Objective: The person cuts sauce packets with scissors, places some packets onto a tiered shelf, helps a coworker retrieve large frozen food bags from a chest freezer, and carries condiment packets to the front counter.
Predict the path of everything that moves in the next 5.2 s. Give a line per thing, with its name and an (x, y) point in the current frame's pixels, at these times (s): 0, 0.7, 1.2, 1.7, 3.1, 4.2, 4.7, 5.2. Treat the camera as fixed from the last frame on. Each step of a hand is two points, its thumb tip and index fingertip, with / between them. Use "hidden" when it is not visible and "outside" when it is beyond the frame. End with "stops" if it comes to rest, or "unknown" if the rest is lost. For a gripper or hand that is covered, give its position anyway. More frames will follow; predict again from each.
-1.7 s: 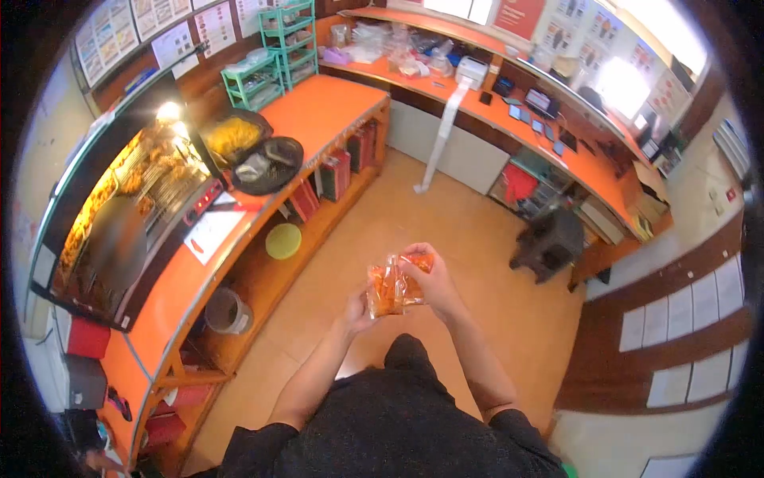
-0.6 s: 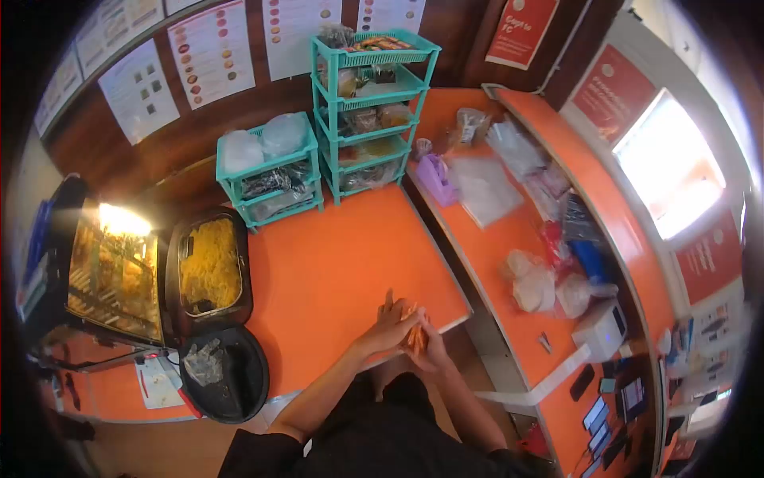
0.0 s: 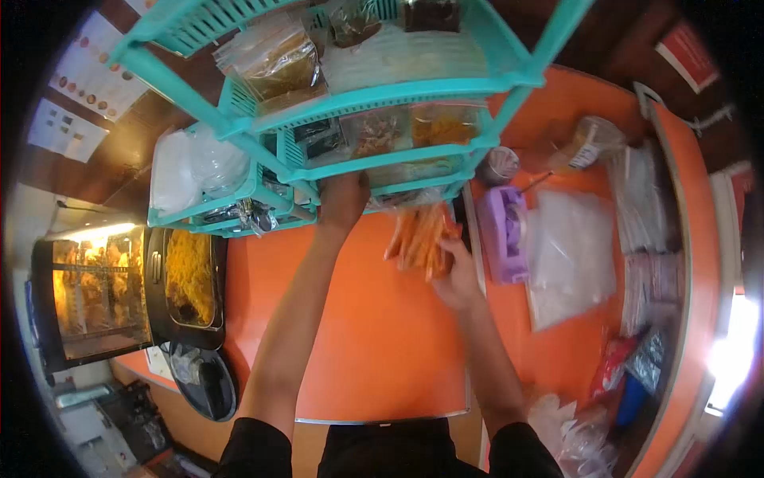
bunch of orange sauce packets: (421, 237) (406, 190) (398, 145) hidden (350, 179) (334, 159) (341, 186) hidden
left hand: (362, 178)/(360, 160) (350, 189)/(352, 173) (353, 203)/(354, 183) (356, 198)/(349, 193) (344, 192)/(344, 162) (358, 229)/(338, 200) (357, 401)/(361, 393) outside
right hand: (441, 238)/(429, 221) (412, 163)/(416, 153) (402, 128)/(404, 113) (366, 122)/(369, 108) (360, 167)/(357, 151) (350, 173)/(352, 156) (346, 299)/(347, 294) (308, 466)/(308, 458)

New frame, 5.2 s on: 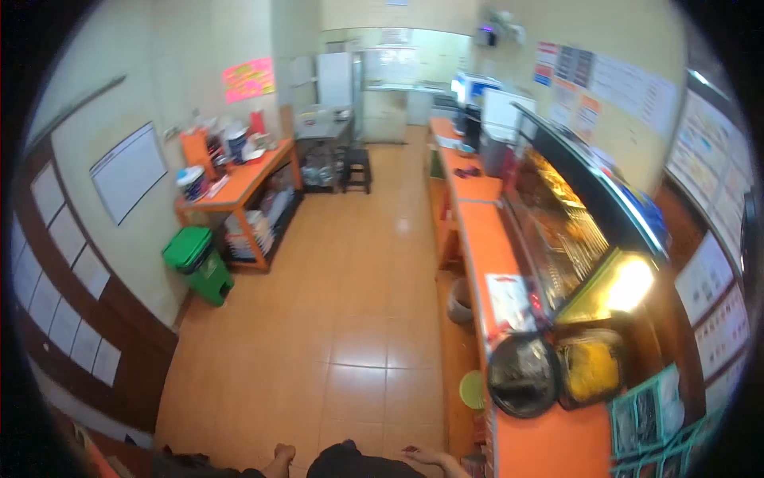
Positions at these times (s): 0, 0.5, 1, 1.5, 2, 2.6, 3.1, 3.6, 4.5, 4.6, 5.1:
pink and black oven mitt: (467, 172) (467, 172) (467, 172) (466, 170) (489, 159) (417, 95) (415, 92) (421, 93) (414, 85) (412, 86) (389, 84)
left hand: (292, 449)/(292, 453) (318, 367)/(320, 371) (329, 258)/(332, 263) (345, 192)/(345, 197) (363, 175)/(362, 180) (403, 99)/(406, 103) (412, 95)/(414, 96) (419, 99)/(421, 96) (416, 84)/(416, 88) (414, 83)/(414, 87) (385, 83)/(386, 85)
right hand: (400, 453)/(401, 448) (435, 367)/(435, 375) (391, 216)/(393, 218) (468, 167)/(468, 170) (490, 155)/(492, 159) (418, 92)/(420, 95) (410, 87)/(411, 86) (417, 85)/(417, 86) (412, 83)/(411, 81) (410, 85)/(409, 85) (389, 85)/(388, 86)

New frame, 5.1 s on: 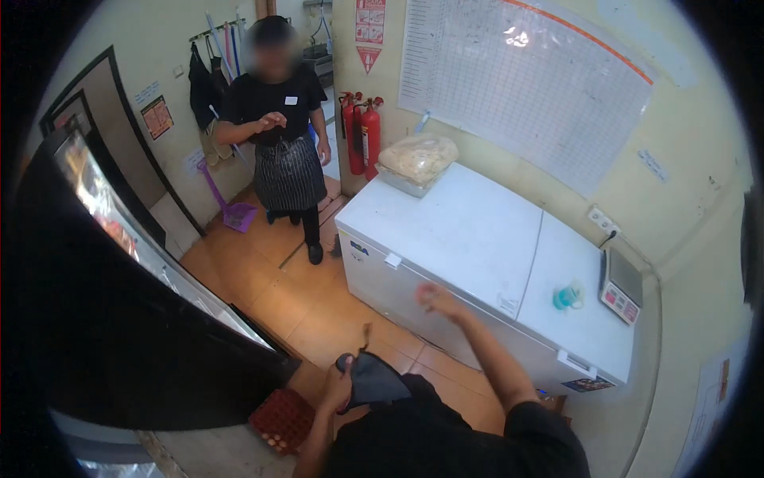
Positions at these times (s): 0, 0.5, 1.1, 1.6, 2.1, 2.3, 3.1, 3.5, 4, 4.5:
pink and black oven mitt: (370, 381) (336, 283) (356, 217) (335, 234) (295, 236) (289, 226) (319, 230) (322, 233) (336, 236) (330, 236)
flat bag of frozen food: (408, 183) hidden hidden hidden hidden hidden (429, 197) (416, 172) (418, 180) (416, 173)
left hand: (351, 356)/(357, 361) (332, 260)/(333, 277) (362, 197)/(354, 212) (346, 216)/(344, 227) (305, 218)/(307, 229) (302, 207)/(304, 218) (336, 214)/(336, 225) (343, 217)/(342, 230) (343, 222)/(343, 236) (331, 220)/(333, 232)
right hand: (417, 296)/(417, 286) (412, 158)/(445, 165) (422, 146)/(453, 144) (421, 151)/(443, 141) (419, 169)/(426, 183) (420, 168)/(426, 185) (434, 172)/(439, 183) (418, 177)/(437, 185) (425, 169)/(442, 177) (406, 185)/(413, 165)

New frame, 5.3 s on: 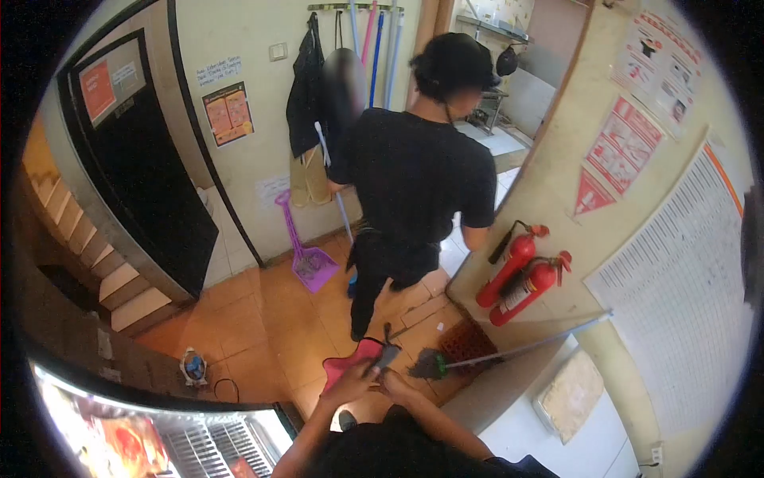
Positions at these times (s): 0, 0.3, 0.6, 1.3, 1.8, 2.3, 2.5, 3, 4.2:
pink and black oven mitt: (358, 363) (366, 310) (397, 227) (422, 172) (452, 150) (491, 147) (507, 147) (538, 148) (581, 159)
left hand: (374, 365)/(377, 359) (400, 324)/(402, 306) (390, 217)/(381, 212) (428, 173)/(428, 180) (458, 166)/(454, 166) (496, 160)/(493, 158) (509, 163)/(507, 160) (539, 160)/(538, 158) (581, 166)/(580, 169)
right hand: (373, 361)/(361, 361) (386, 304)/(378, 297) (396, 229)/(390, 224) (419, 153)/(419, 161) (461, 143)/(458, 143) (497, 143)/(496, 143) (514, 140)/(515, 141) (543, 146)/(543, 148) (587, 155)/(586, 158)

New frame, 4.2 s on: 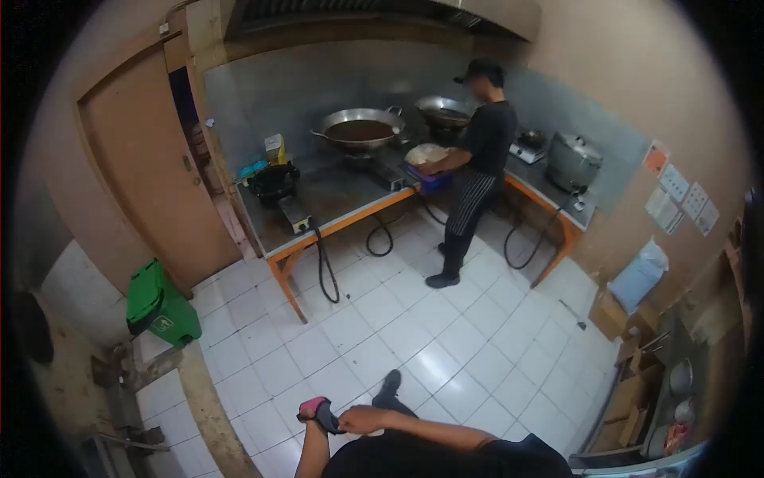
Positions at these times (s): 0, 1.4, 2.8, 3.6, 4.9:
pink and black oven mitt: (320, 413) (460, 304) outside hidden hidden
left hand: (323, 392)/(325, 391) (451, 297)/(458, 307) outside unknown
right hand: (341, 426)/(348, 424) (444, 280)/(457, 279) outside unknown

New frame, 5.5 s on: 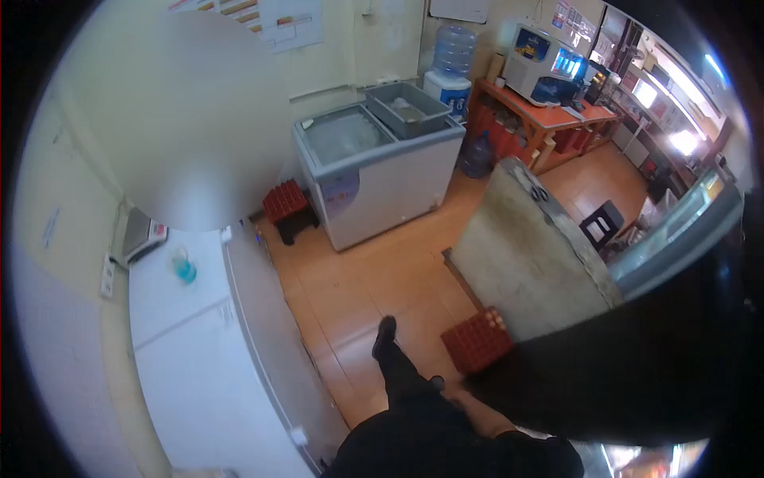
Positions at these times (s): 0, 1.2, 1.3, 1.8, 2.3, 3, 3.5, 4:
pink and black oven mitt: (439, 387) (486, 174) (492, 181) (548, 191) (586, 153) (566, 114) (566, 114) hidden
left hand: (333, 380)/(338, 381) (455, 142)/(453, 147) (467, 142)/(465, 146) (521, 151)/(518, 155) (590, 150)/(589, 156) (576, 137)/(573, 136) (601, 180)/(599, 182) (664, 240)/(666, 244)
right hand: (435, 387)/(443, 387) (488, 167)/(486, 168) (498, 183)/(496, 184) (552, 199)/(550, 204) (592, 149)/(590, 150) (636, 191)/(633, 192) (666, 259)/(666, 263) (668, 278)/(669, 282)

